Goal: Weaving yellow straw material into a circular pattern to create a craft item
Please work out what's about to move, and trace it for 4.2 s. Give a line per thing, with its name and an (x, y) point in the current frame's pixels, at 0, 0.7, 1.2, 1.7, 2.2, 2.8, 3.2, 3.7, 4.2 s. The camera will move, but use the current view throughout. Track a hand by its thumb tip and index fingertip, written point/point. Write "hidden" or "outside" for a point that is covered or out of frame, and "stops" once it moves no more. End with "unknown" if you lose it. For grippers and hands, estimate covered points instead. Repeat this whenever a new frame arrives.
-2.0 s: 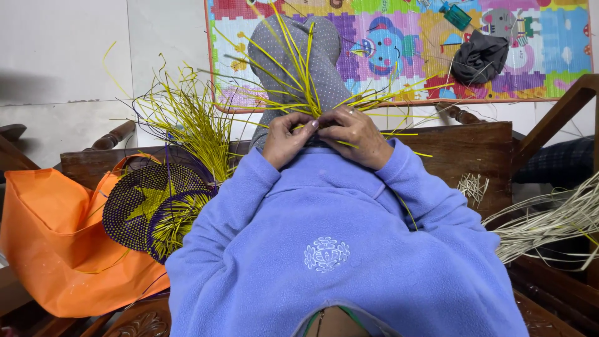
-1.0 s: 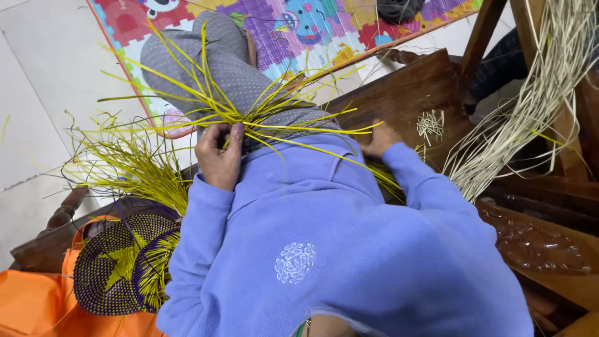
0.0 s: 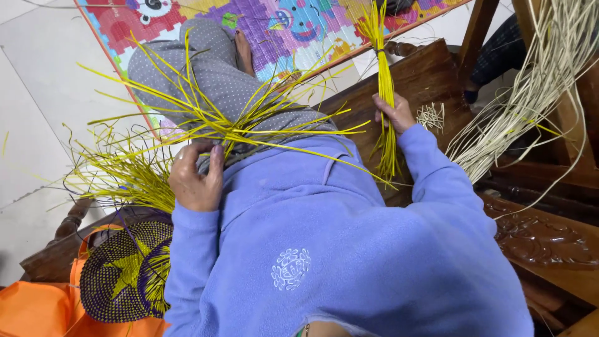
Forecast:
tied bundle of yellow straw: (386, 98) (444, 34) (409, 59) (397, 68) (409, 71) (400, 70) (466, 61) (355, 116) (327, 161)
single yellow straw strand: hidden hidden hidden hidden hidden hidden (161, 149) (149, 139) (197, 141)
left hand: (218, 145)/(213, 146) (191, 157)/(198, 158) (215, 143)/(221, 133) (260, 145)/(264, 137) (239, 139)/(243, 137) (212, 133)/(228, 124) (113, 150)/(123, 147) (111, 153)/(111, 157) (183, 152)/(180, 147)
right hand: (377, 97)/(377, 98) (505, 8)/(446, 46) (487, 22)/(436, 68) (460, 38)/(414, 80) (469, 48)/(418, 87) (477, 37)/(426, 78) (449, 41)/(454, 73) (365, 147)/(376, 143) (240, 120)/(226, 119)

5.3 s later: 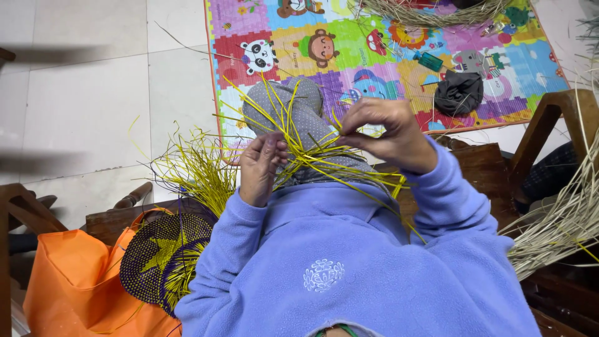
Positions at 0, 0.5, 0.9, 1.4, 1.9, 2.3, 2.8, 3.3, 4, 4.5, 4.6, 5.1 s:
single yellow straw strand: (314, 145) (312, 153) (321, 171) (329, 177) (329, 191) (329, 176) (327, 172) (328, 132) (264, 153) hidden hidden hidden
left hand: (274, 139)/(281, 135) (319, 161)/(314, 142) (298, 141)/(300, 144) (269, 131)/(273, 135) (278, 137)/(279, 140) (255, 135)/(257, 136) (254, 136)/(255, 138) (267, 146)/(267, 143) (239, 162)/(238, 158) (214, 153)/(207, 147) (193, 155)/(186, 152) (298, 157)/(295, 159)
right hand: (337, 141)/(339, 137) (313, 158)/(315, 157) (321, 179)/(325, 177) (340, 205)/(347, 201) (346, 227)/(347, 220) (352, 177)/(356, 177) (358, 178)/(364, 177) (382, 106)/(387, 113) (303, 156)/(303, 153) stops

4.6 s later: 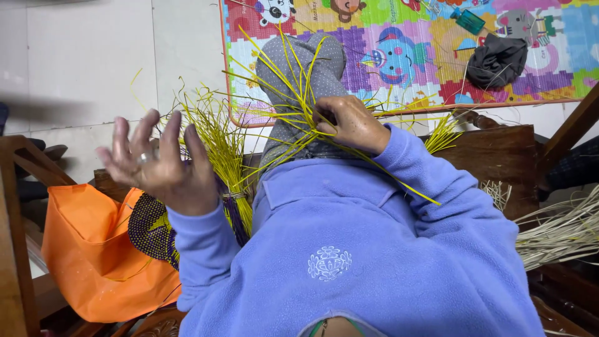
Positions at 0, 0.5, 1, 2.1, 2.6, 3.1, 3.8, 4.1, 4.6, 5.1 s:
left hand: (194, 122)/(187, 119) (312, 129)/(308, 130) (313, 134)/(312, 132) (311, 132)/(312, 130) (310, 132)/(310, 130) (307, 134)/(305, 132) (313, 130)/(315, 128) (317, 136)/(314, 133) (313, 130)/(313, 134) (308, 127)/(308, 130)
right hand: (318, 128)/(317, 121) (317, 130)/(316, 123) (318, 130)/(316, 122) (324, 139)/(319, 126) (309, 130)/(306, 131) (312, 131)/(310, 125) (322, 140)/(320, 142) (318, 129)/(317, 127) (323, 142)/(330, 144) (321, 152)/(334, 139)

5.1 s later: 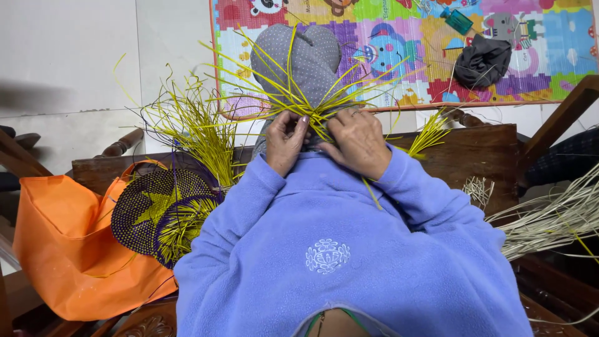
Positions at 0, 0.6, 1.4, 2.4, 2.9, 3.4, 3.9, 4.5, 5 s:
yellow straw weaving with radiating strands: (314, 116) (312, 122) (310, 118) (317, 119) (318, 126) (320, 127) (318, 126) (316, 127) (311, 129)
left hand: (305, 119)/(304, 122) (318, 128)/(309, 130) (318, 128)/(316, 126) (312, 120)/(307, 122) (309, 131)/(309, 127) (291, 130)/(296, 125) (309, 137)/(304, 127) (311, 137)/(308, 137) (311, 137)/(309, 136)
right hand: (318, 145)/(332, 132) (314, 129)/(313, 123) (311, 130)/(309, 124) (320, 131)/(315, 126) (309, 159)/(305, 152) (326, 136)/(331, 137) (323, 134)/(329, 140) (334, 111)/(321, 96) (317, 133)/(304, 119)

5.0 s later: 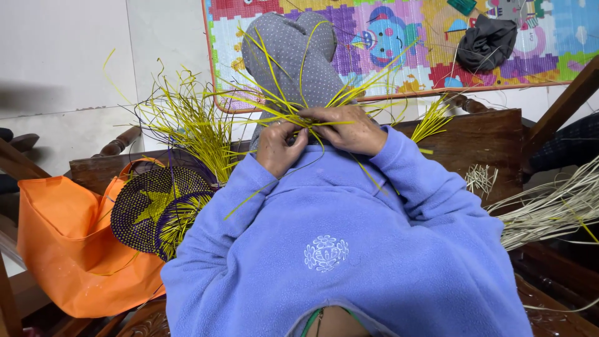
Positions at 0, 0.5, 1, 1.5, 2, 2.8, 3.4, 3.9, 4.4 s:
left hand: (307, 131)/(305, 129) (305, 131)/(303, 130) (301, 123)/(301, 122) (300, 124)/(297, 124) (304, 127)/(302, 129) (302, 115)/(303, 113) (305, 117)/(301, 112) (312, 121)/(309, 116) (310, 122)/(308, 118)
right hand: (313, 127)/(298, 112) (317, 127)/(307, 118) (315, 116)/(306, 100) (313, 129)/(318, 123) (300, 121)/(295, 113) (316, 139)/(318, 140) (327, 146)/(330, 144) (317, 135)/(325, 132) (317, 149)/(332, 151)

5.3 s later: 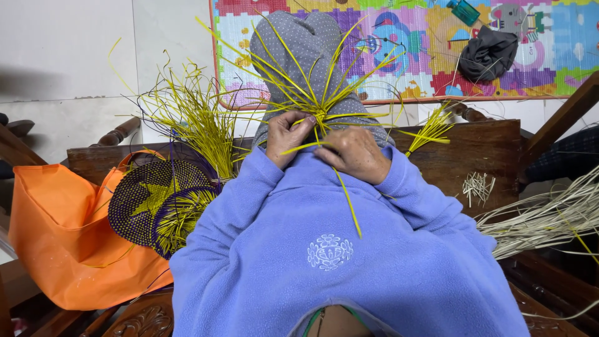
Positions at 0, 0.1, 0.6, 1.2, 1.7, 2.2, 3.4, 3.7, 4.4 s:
right hand: (316, 150)/(330, 156) (318, 142)/(328, 143) (326, 134)/(332, 130) (329, 132)/(321, 125) (328, 133)/(327, 129) (312, 105)/(319, 107) (300, 119)/(309, 98) (303, 122)/(309, 111) (317, 140)/(318, 134)

